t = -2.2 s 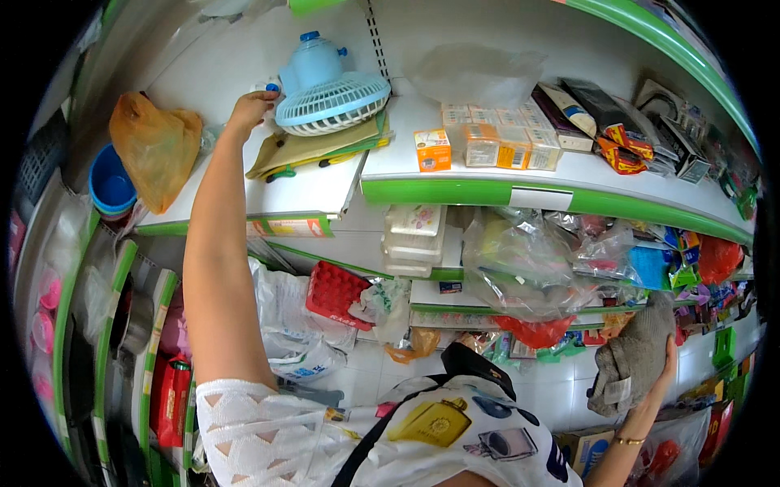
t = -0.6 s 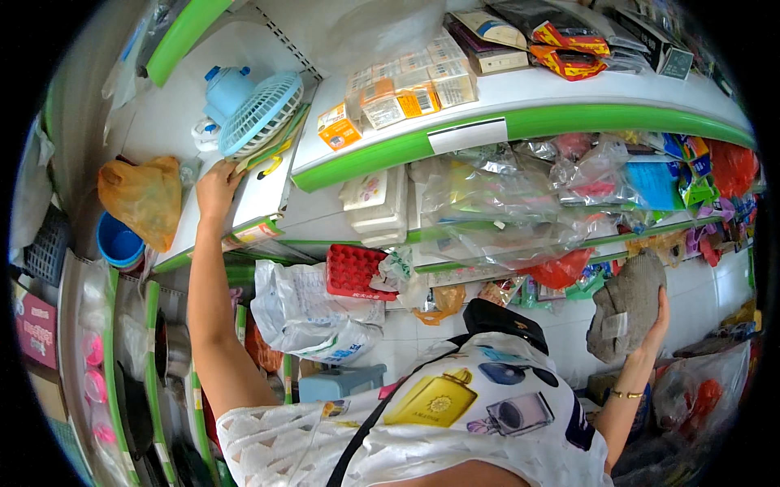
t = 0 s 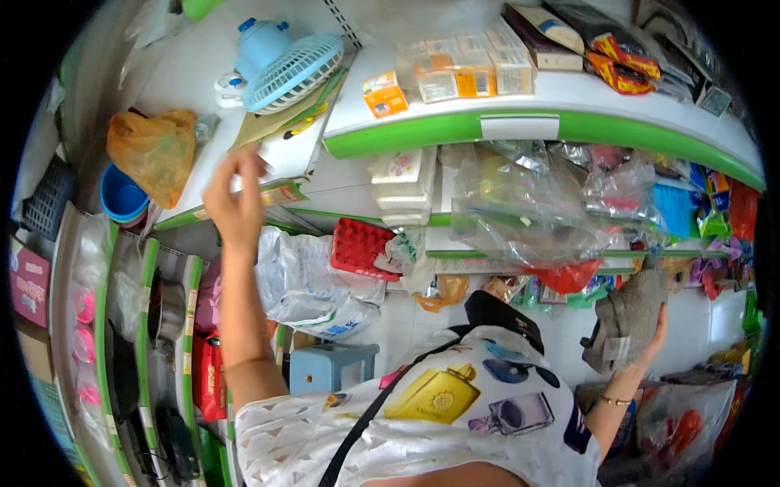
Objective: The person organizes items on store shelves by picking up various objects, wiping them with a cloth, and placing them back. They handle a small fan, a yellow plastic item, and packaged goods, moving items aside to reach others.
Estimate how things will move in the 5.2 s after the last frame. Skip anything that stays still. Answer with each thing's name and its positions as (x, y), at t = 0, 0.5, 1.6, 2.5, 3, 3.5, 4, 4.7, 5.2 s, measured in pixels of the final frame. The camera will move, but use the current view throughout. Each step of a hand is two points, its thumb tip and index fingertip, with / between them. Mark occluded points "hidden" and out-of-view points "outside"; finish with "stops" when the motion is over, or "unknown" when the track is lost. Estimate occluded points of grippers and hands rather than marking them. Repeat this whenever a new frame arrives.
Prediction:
gray cloth: (625, 321) (653, 336) (669, 288) (241, 188) (251, 173) (251, 168) (224, 209) (170, 242) (180, 265)
small light blue clip fan: (283, 67) (283, 67) (283, 67) (283, 67) (280, 68) (284, 62) (277, 60) (285, 63) (241, 87)
stack of yellow and green mesh zipper pouches: (286, 118) (286, 118) (286, 118) (286, 118) (299, 116) (306, 109) (278, 142) (217, 188) (221, 207)
left hand: (259, 160)/(265, 160) (642, 298)/(641, 296) (661, 310)/(661, 254) (237, 145)/(245, 136) (230, 128)/(246, 116) (247, 105)/(256, 95) (230, 183)/(216, 158) (170, 194)/(178, 191) (172, 217)/(189, 206)
right hand: (664, 308)/(649, 287) (673, 340)/(662, 325) (649, 327)/(678, 291) (249, 46)/(258, 1) (240, 52)/(254, 17) (244, 43)/(261, 13) (242, 41)/(259, 12) (259, 36)/(278, 3) (214, 66)/(213, 27)

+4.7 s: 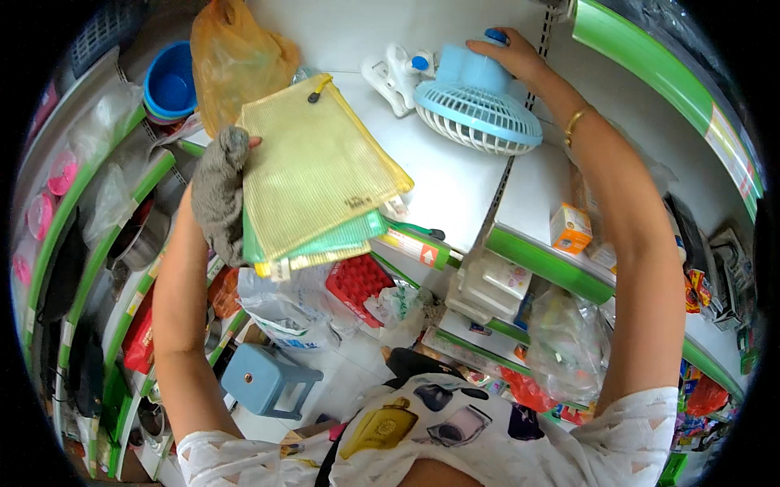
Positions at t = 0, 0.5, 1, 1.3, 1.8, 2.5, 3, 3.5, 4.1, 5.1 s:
gray cloth: (221, 192) (224, 238) (253, 185) (251, 178) (270, 181) (328, 176) (358, 171) (349, 180) stops
stack of yellow and green mesh zipper pouches: (319, 170) (309, 207) (326, 126) (349, 90) (377, 126) (356, 50) (424, 11) (504, 61) (518, 74) (536, 98)
left hand: (260, 135)/(267, 137) (254, 171)/(280, 170) (267, 114)/(279, 113) (261, 110)/(270, 103) (305, 129)/(310, 112) (377, 130)/(381, 130) (416, 128)/(401, 147) (408, 138)/(402, 149) (406, 137)/(402, 151) (406, 136)/(400, 141)
right hand: (469, 49)/(494, 31) (445, 47)/(465, 5) (359, 100)/(359, 91) (377, 57)/(361, 38) (412, 108)/(406, 89) (453, 29)/(415, 9) (485, 16)/(481, 12) (517, 51)/(517, 45) (543, 81)/(540, 62) (526, 84)/(523, 59)

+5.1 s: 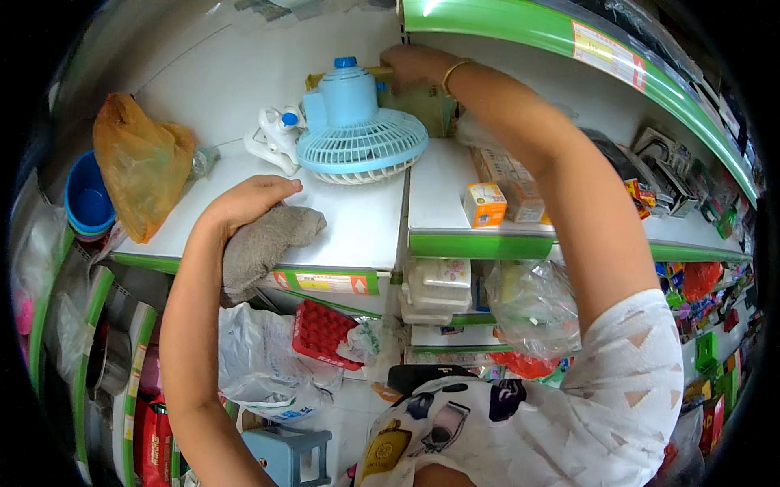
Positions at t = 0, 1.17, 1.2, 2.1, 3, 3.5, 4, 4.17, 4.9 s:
gray cloth: (266, 246) hidden hidden (689, 374) (723, 336) (730, 341) (735, 322) (736, 317) (735, 306)
stack of yellow and green mesh zipper pouches: (408, 100) (587, 128) (587, 128) hidden hidden hidden hidden hidden hidden
left hand: (298, 185)/(297, 192) (548, 314)/(468, 190) (581, 308)/(529, 240) (703, 345)/(697, 353) (723, 315)/(723, 330) (731, 323)/(729, 328) (734, 316)/(736, 312) (735, 312)/(737, 307) (737, 301)/(737, 294)
right hand: (396, 91)/(387, 68) (648, 346)/(640, 336) (659, 346)/(652, 337) (688, 378)/(687, 380) (722, 356)/(725, 355) (729, 351)/(729, 351) (736, 333)/(733, 331) (738, 329)/(736, 323) (737, 312)/(733, 310)

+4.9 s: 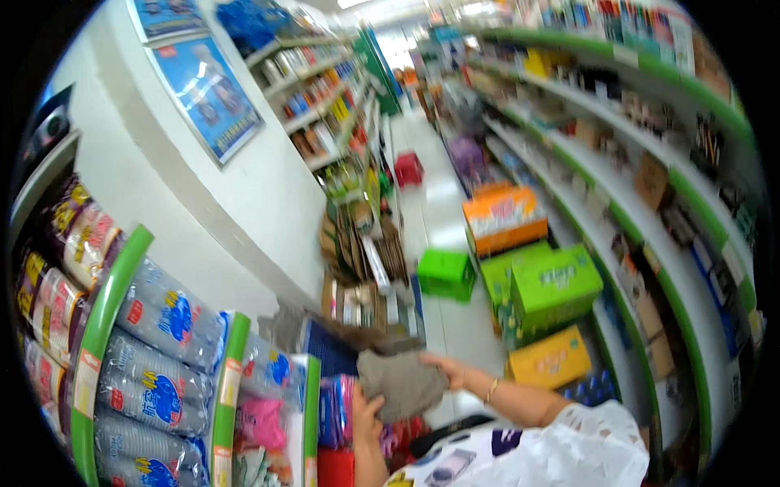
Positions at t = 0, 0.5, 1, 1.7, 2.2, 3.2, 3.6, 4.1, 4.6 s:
gray cloth: (401, 384) (393, 369) (365, 402) (371, 398) outside outside outside (365, 444) (407, 458)
thin dark pen: outside outside outside outside outside outside outside (312, 486) (386, 440)
left hand: (384, 398)/(369, 374) (378, 390)/(374, 381) (365, 408)/(368, 397) (361, 414)/(357, 420) outside outside outside outside (380, 461)/(373, 460)
right hand: (423, 354)/(411, 362) (406, 373)/(399, 361) (361, 393)/(356, 378) (366, 387)/(364, 398) outside outside outside (352, 431)/(342, 425) (381, 454)/(378, 448)

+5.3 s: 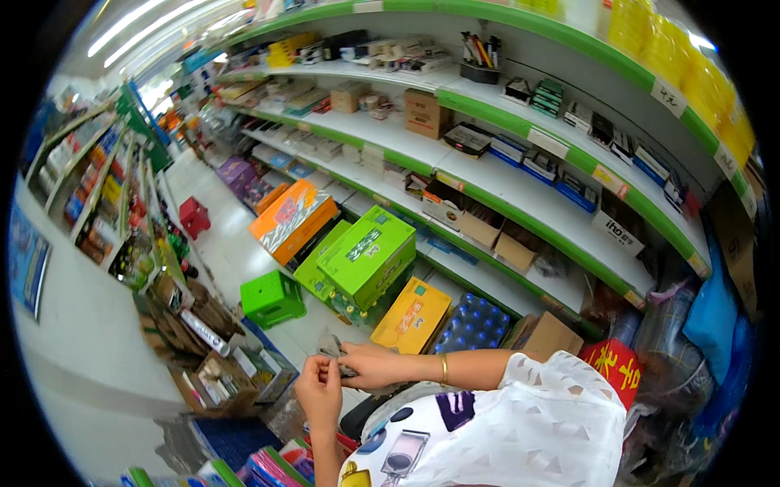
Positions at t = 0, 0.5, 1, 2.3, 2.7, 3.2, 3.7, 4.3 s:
gray cloth: (347, 362) (400, 299) (464, 343) (442, 407) (481, 460) outside outside outside
thin dark pen: (329, 356) (338, 225) (434, 45) hidden hidden hidden hidden hidden
left hand: (333, 361)/(330, 365) (338, 206)/(336, 209) (420, 36)/(421, 39) (454, 62)/(452, 59) (628, 297)/(636, 302) unknown
right hand: (343, 385)/(339, 369) (391, 302)/(395, 295) (468, 335)/(473, 335) (457, 408)/(461, 408) (487, 457)/(499, 461) outside unknown

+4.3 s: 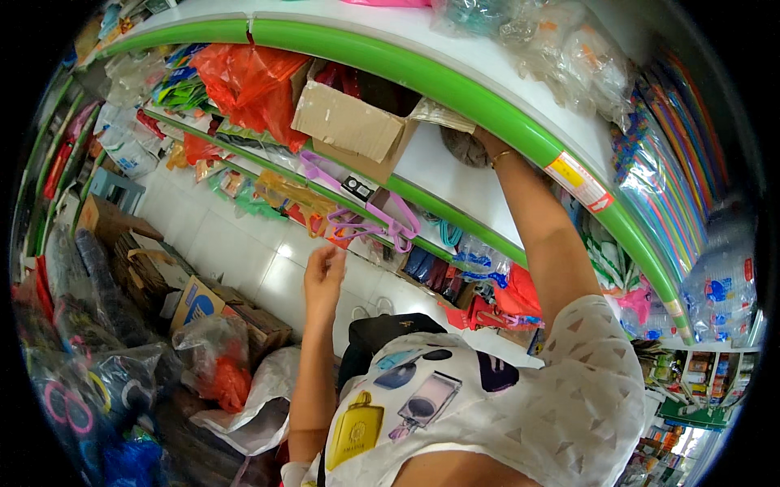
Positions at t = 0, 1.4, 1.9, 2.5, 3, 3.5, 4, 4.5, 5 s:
gray cloth: (466, 144) (495, 156) (464, 142) (475, 213) (435, 190) (445, 209) (427, 238) (428, 241) (424, 235)
open brown cardboard box: (360, 122) (357, 118) (355, 111) (357, 127) (357, 118) (372, 124) (377, 135) (395, 137) (374, 114)
left hand: (342, 256)/(334, 246) (388, 166)/(311, 122) (389, 155)/(313, 116) (393, 182)/(313, 146) (343, 138)/(312, 94) (362, 147)/(339, 101) (323, 158)/(334, 156) (345, 138)/(371, 147) (332, 108)/(362, 115)
right hand: (462, 124)/(468, 102) (472, 123)/(491, 104) (463, 149)/(458, 124) (486, 221)/(482, 158) (437, 189)/(447, 100) (450, 214)/(459, 136) (436, 252)/(451, 164) (432, 252)/(453, 168) (421, 233)/(446, 169)

